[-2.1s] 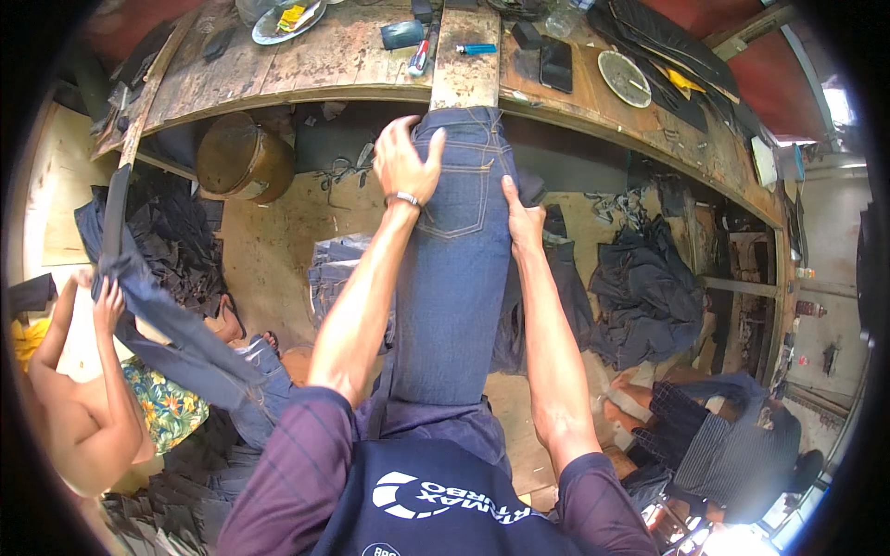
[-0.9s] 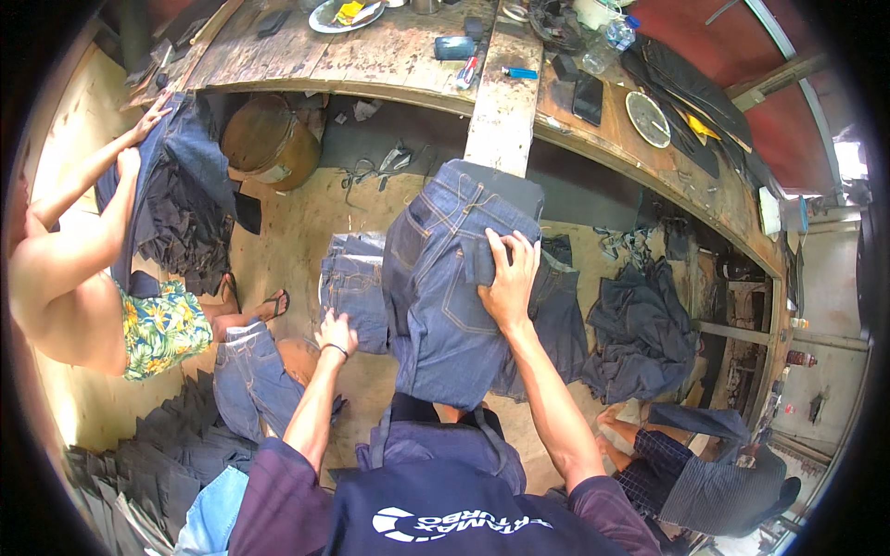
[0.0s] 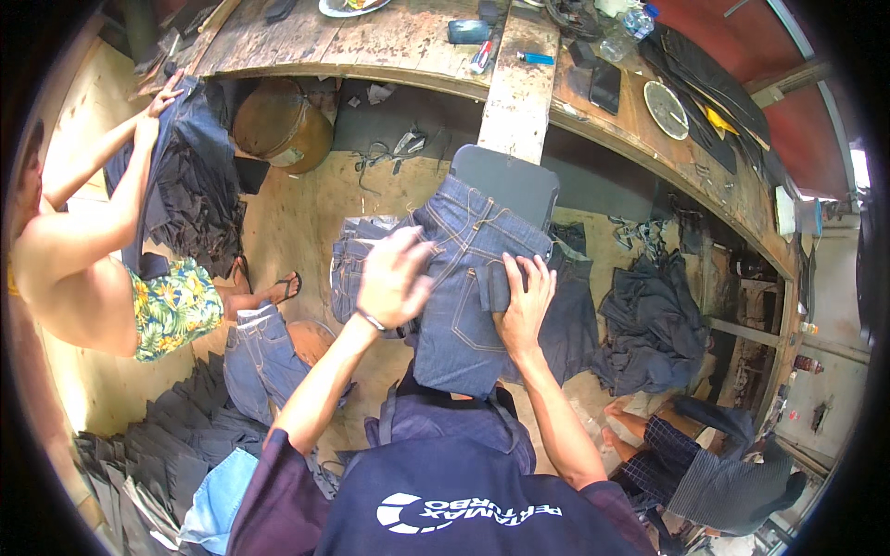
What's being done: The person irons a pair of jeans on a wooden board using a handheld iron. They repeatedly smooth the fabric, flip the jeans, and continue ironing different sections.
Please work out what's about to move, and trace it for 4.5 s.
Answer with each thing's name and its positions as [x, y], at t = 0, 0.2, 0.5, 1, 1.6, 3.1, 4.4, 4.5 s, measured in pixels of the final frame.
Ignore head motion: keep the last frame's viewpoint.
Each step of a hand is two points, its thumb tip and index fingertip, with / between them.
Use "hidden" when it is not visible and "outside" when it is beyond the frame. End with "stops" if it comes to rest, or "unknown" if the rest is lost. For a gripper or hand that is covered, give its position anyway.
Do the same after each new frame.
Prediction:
dark blue jeans: [466, 285] [475, 263] [486, 224] [486, 227] [485, 242] [493, 217] [483, 294] [488, 285]
dark sanding pad: [496, 286] [544, 240] [441, 306] [457, 303] [466, 346] [498, 292] [392, 280] [389, 262]
left hand: [419, 291]/[423, 254] [508, 238]/[525, 186] [543, 212]/[546, 164] [553, 210]/[534, 177] [553, 205]/[529, 171] [528, 185]/[513, 114] [403, 307]/[406, 312] [398, 294]/[403, 298]
right hand: [506, 296]/[507, 255] [542, 246]/[558, 206] [466, 288]/[456, 250] [458, 302]/[446, 263] [468, 336]/[454, 298] [488, 299]/[477, 259] [403, 290]/[398, 252] [398, 281]/[394, 239]

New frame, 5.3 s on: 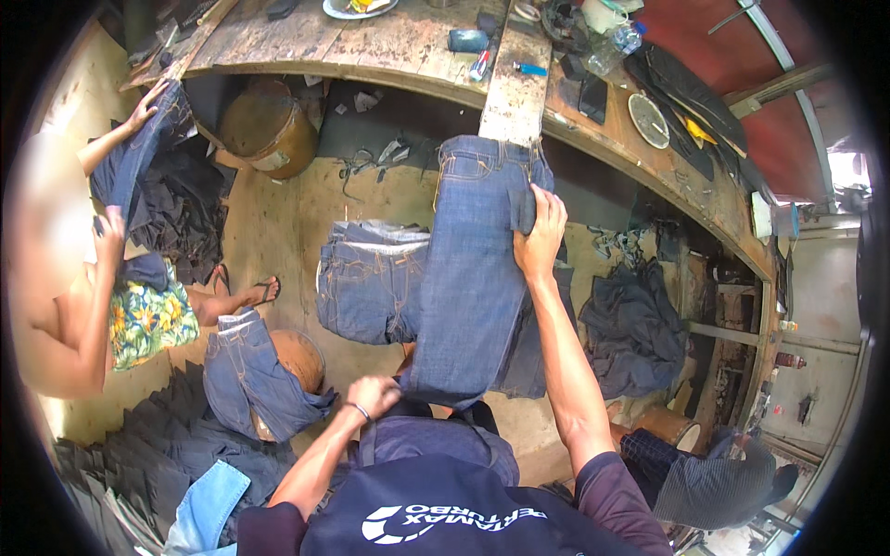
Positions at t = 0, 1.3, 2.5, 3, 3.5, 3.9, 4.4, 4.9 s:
dark blue jeans: [473, 271] [469, 263] [487, 228] [491, 231] [496, 226] [487, 228] [491, 226] [487, 220]
dark sanding pad: [523, 210] [522, 231] [456, 295] [464, 309] [475, 327] [468, 348] [483, 348] [504, 265]
left hand: [401, 399]/[389, 388] [501, 210]/[471, 213] [526, 171]/[473, 103] [529, 156]/[472, 118] [533, 153]/[486, 86] [534, 147]/[474, 96] [533, 138]/[476, 93] [530, 135]/[478, 93]
right hand: [521, 229]/[533, 186] [519, 242]/[538, 208] [465, 295]/[436, 257] [472, 316]/[441, 287] [487, 331]/[465, 303] [472, 339]/[443, 302] [479, 330]/[459, 301] [485, 328]/[476, 297]

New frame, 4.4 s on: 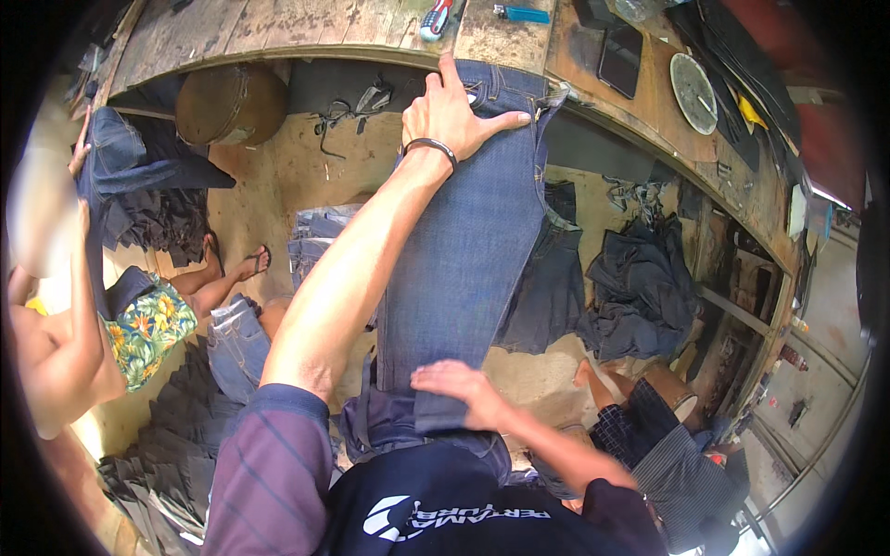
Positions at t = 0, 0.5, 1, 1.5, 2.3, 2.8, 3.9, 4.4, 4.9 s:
dark blue jeans: [466, 236] [462, 226] [468, 238] [461, 247] [423, 333] [515, 436] [547, 308] stops
dark blue jeans: [323, 250] [323, 250] [323, 250] [323, 250] [323, 250] [323, 250] [354, 291] [422, 423] [434, 304]
dark sanding pad: [439, 410] [478, 292] [411, 362] [426, 440] [477, 333] [508, 474] [465, 410] [489, 410] [492, 350]
left hand: [524, 122]/[438, 54] [521, 115]/[443, 50] [522, 114]/[444, 39] [519, 106]/[446, 31] [384, 350]/[382, 319] [475, 458]/[480, 450] [397, 343]/[394, 337] [379, 400]/[388, 388] [486, 288]/[486, 220]
right hand: [440, 383]/[415, 357] [451, 368]/[439, 341] [413, 347]/[396, 317] [422, 424]/[425, 393] [481, 326]/[473, 316] [527, 464]/[536, 452] [458, 413]/[462, 395] [477, 411]/[487, 390] [476, 340]/[510, 315]

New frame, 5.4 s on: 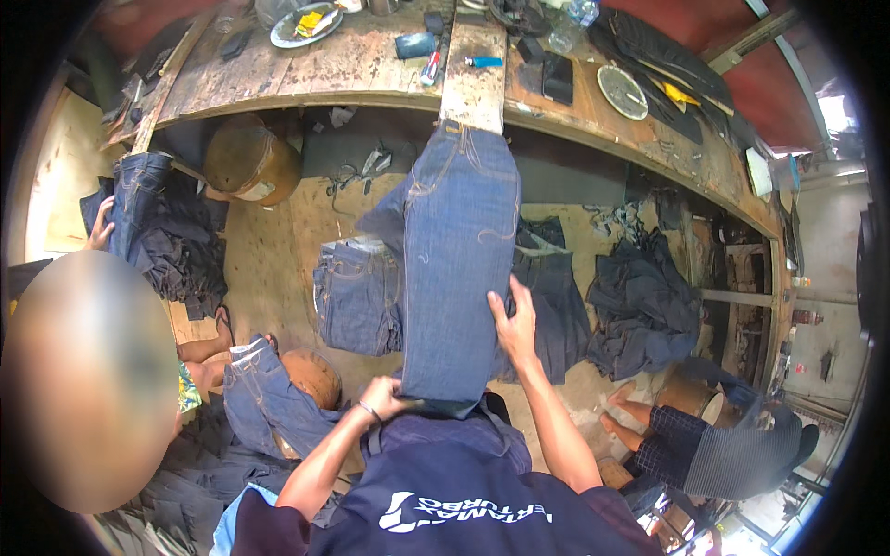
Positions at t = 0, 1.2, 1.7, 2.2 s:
dark sanding pad: [508, 302] [505, 271] [502, 270] [508, 229]
left hand: [416, 400]/[413, 380] [496, 230]/[489, 178] [478, 219]/[463, 191] [477, 243]/[476, 211]
right hand: [490, 293]/[508, 277] [483, 265]/[510, 254] [483, 266]/[509, 253] [500, 221]/[519, 213]

